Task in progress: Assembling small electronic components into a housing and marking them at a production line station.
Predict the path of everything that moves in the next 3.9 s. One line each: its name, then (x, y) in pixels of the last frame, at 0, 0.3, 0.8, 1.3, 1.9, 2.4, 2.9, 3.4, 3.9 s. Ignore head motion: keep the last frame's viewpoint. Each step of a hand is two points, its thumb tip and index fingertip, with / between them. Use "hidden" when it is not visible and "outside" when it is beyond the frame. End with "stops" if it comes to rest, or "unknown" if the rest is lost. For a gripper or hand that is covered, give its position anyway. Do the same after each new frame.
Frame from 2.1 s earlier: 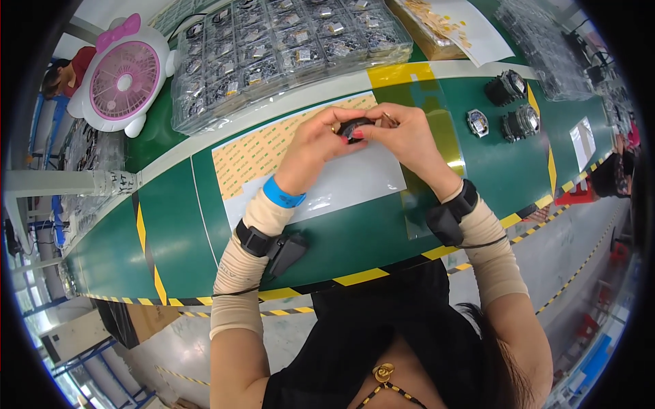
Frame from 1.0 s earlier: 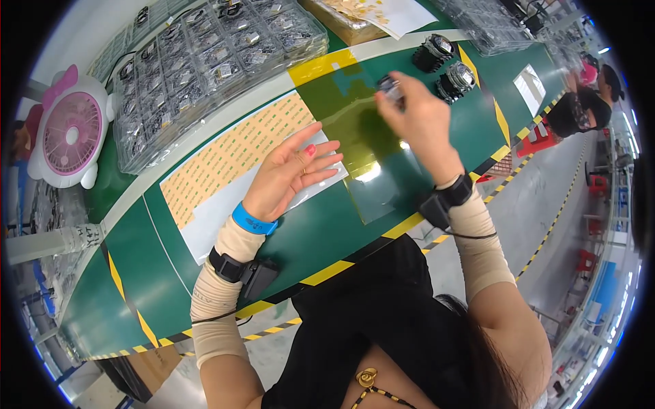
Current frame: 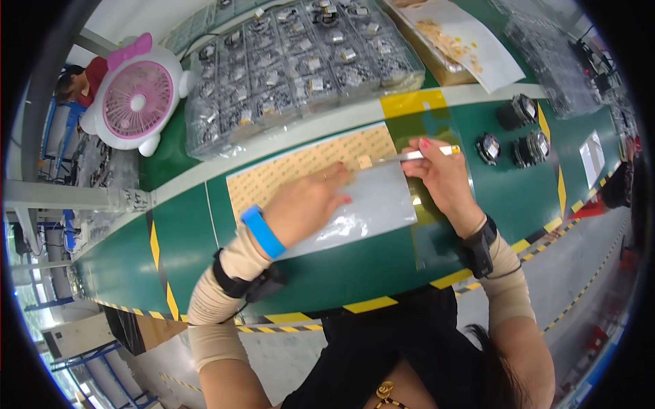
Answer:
black round watch housing: (325, 15) (325, 15) (319, 9) (346, 205) (340, 202) (343, 209) (347, 205) (354, 207) (347, 202)
metal tweezers with yellow end: (414, 155) (411, 166) (423, 169) (405, 175) (411, 186) (399, 195) (492, 57) hidden hidden
small tan adhesive square: (364, 162) (360, 179) (370, 181) (352, 196) (348, 203) (344, 209) hidden hidden hidden
left hand: (342, 197)/(344, 171) (307, 25)/(309, 22) (320, 5)/(323, 5) (346, 192)/(358, 186) (343, 202)/(348, 182) (330, 194)/(352, 189) (333, 191)/(353, 186) (342, 193)/(359, 185) (340, 189)/(344, 177)
right hand: (426, 142)/(413, 141) (417, 155)/(406, 154) (431, 155)/(417, 153) (414, 158)/(400, 152) (416, 187)/(406, 180) (399, 192)/(386, 190) (503, 58)/(490, 46) (380, 175)/(365, 171) (377, 199)/(359, 192)

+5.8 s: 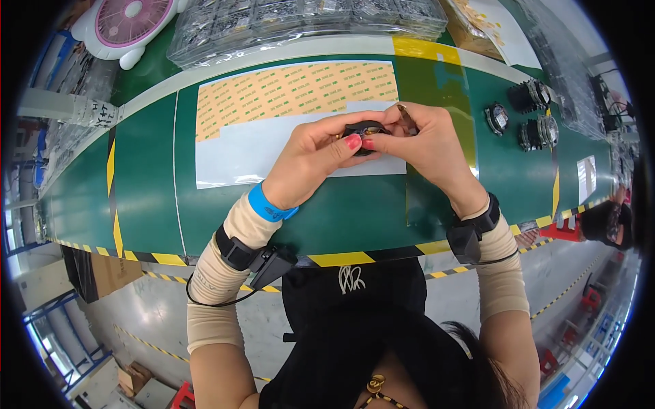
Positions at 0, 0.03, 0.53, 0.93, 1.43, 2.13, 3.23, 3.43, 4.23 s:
black round watch housing: (364, 136) (366, 138) (374, 135) (370, 137) (500, 120) stops
metal tweezers with yellow end: (407, 120) (407, 123) hidden hidden hidden (397, 96) (395, 108) stops
left hand: (354, 134)/(374, 115) (356, 135)/(376, 117) (358, 138)/(381, 121) (338, 113)/(364, 107) (350, 124)/(355, 111) (319, 125)/(320, 98) outside outside outside
right hand: (372, 140)/(376, 129) (373, 141)/(378, 130) (367, 143)/(377, 127) (375, 145)/(388, 118) (506, 111)/(511, 108) (417, 83)/(400, 75) (408, 97)/(388, 97) (406, 94)/(385, 94) (407, 92)/(388, 95)

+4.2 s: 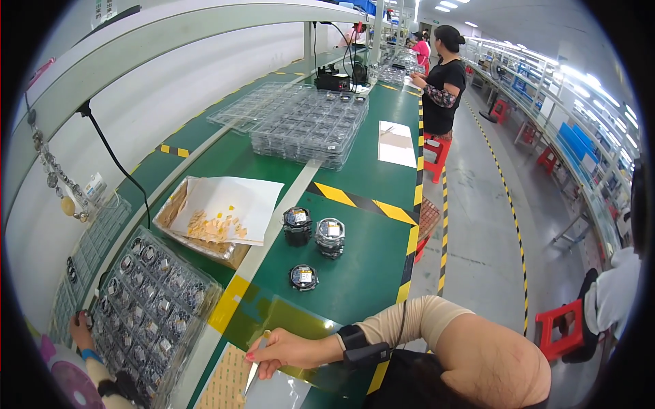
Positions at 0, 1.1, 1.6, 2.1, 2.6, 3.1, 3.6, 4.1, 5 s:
black round watch housing: hidden (252, 402) (265, 399) (245, 398) (255, 399) (262, 399) (253, 392) stops
metal tweezers with yellow end: (255, 364) (272, 400) (278, 399) (271, 376) (284, 389) (290, 379) (260, 360) (341, 400) (559, 272)
small tan adhesive square: (239, 400) outside outside (280, 408) outside (328, 398) (255, 396) hidden hidden
left hand: (91, 315)/(76, 307) (253, 404)/(245, 387) (273, 406)/(256, 380) (214, 396)/(240, 375) outside/(239, 383) (241, 402)/(262, 388) (242, 400)/(246, 382) (257, 396)/(250, 382) (256, 398)/(250, 382)
right hand: (250, 353)/(248, 361) (260, 390)/(254, 396) (263, 389)/(268, 394) (263, 355)/(255, 362) (266, 382)/(269, 386) (266, 376)/(274, 379) (252, 353)/(248, 353) outside/(257, 395) (612, 319)/(630, 245)

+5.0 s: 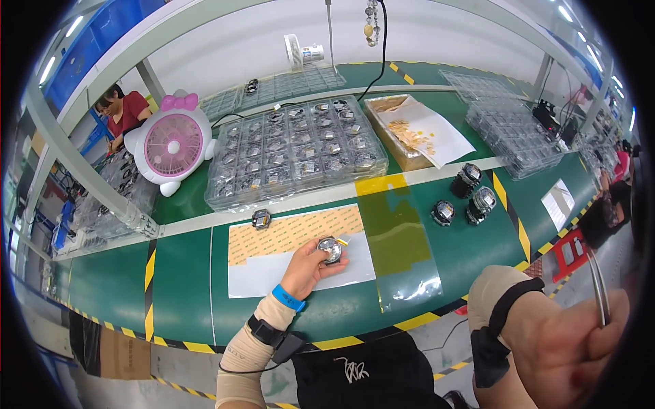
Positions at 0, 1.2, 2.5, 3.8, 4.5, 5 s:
black round watch housing: (329, 249) (324, 246) (320, 240) (320, 239) (326, 241) (326, 246)
metal tweezers with yellow end: (599, 289) (383, 223) (363, 238) (362, 234) (438, 141) hidden
left hand: (326, 251)/(335, 240) (324, 247)/(330, 233) (306, 232)/(326, 223) (306, 233)/(325, 222) (313, 237)/(330, 225) (319, 242)/(328, 229)

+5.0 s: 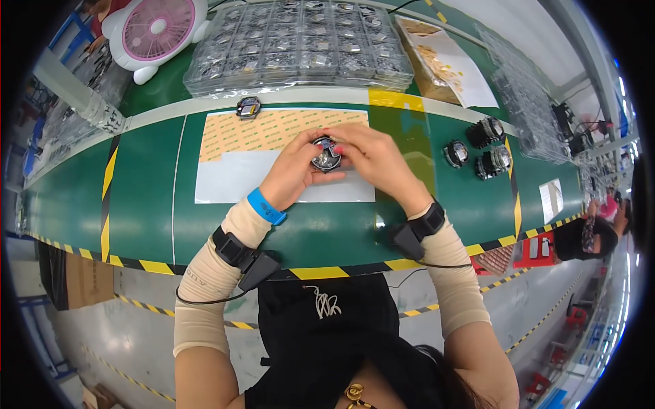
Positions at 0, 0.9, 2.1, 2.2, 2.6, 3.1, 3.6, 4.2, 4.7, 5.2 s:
black round watch housing: (325, 154) (319, 152) (328, 150) (332, 154) (335, 151) (342, 154) (339, 159) (333, 157) (436, 135) (456, 151)
metal tweezers with yellow end: hidden hidden (367, 139) (371, 143) (369, 138) (364, 148) (365, 153) hidden hidden (462, 148)
left hand: (318, 147)/(331, 135) (315, 145)/(315, 137) (325, 156)/(323, 136) (329, 160)/(328, 141) (319, 140)/(339, 133) (329, 151)/(344, 142) (325, 150)/(342, 145) (318, 147)/(337, 143) (324, 143)/(344, 146) (296, 147)/(302, 137)
right hand: (348, 141)/(338, 130) (340, 156)/(341, 147) (338, 155)/(340, 148) (341, 159)/(344, 150) (342, 156)/(342, 148) (341, 157)/(345, 153) (339, 166)/(337, 160) (333, 167)/(339, 154) (422, 144)/(439, 134) (472, 134)/(467, 132)

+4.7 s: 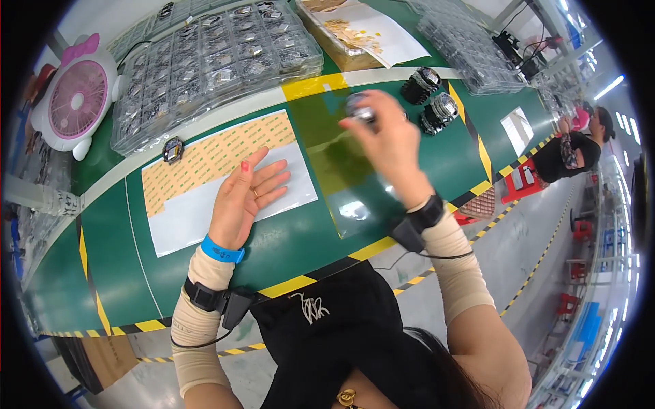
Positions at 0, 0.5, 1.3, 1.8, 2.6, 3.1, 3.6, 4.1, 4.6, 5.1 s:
black round watch housing: (360, 108) (392, 116) stops
black round watch housing: (173, 149) (173, 149) (173, 149) (179, 151) (259, 156) (255, 167) (252, 185) (249, 183) (242, 193) (236, 186)
metal tweezers with yellow end: hidden (387, 114) (288, 136) (282, 153) (270, 183) (270, 191) (272, 190) (272, 193) (277, 164) (282, 158)
small tan adhesive square: hidden hidden (242, 162) (243, 184) (255, 218) (266, 234) (271, 237) (276, 246) (262, 196) (238, 187)
left hand: (244, 161)/(269, 154) (222, 174)/(227, 160) (227, 215)/(236, 182) (173, 144)/(164, 141) (266, 172)/(270, 138) (264, 194)/(267, 143) (262, 208)/(260, 162) (261, 211)/(258, 165) (233, 176)/(258, 172) (235, 183)/(247, 164)
right hand: (349, 122)/(364, 106) (392, 94)/(388, 94) (284, 129)/(276, 132) (282, 136)/(268, 141) (275, 154)/(264, 167) (270, 166)/(261, 182) (267, 168)/(260, 180) (264, 175)/(261, 185) (280, 143)/(270, 151) (271, 164)/(265, 163)

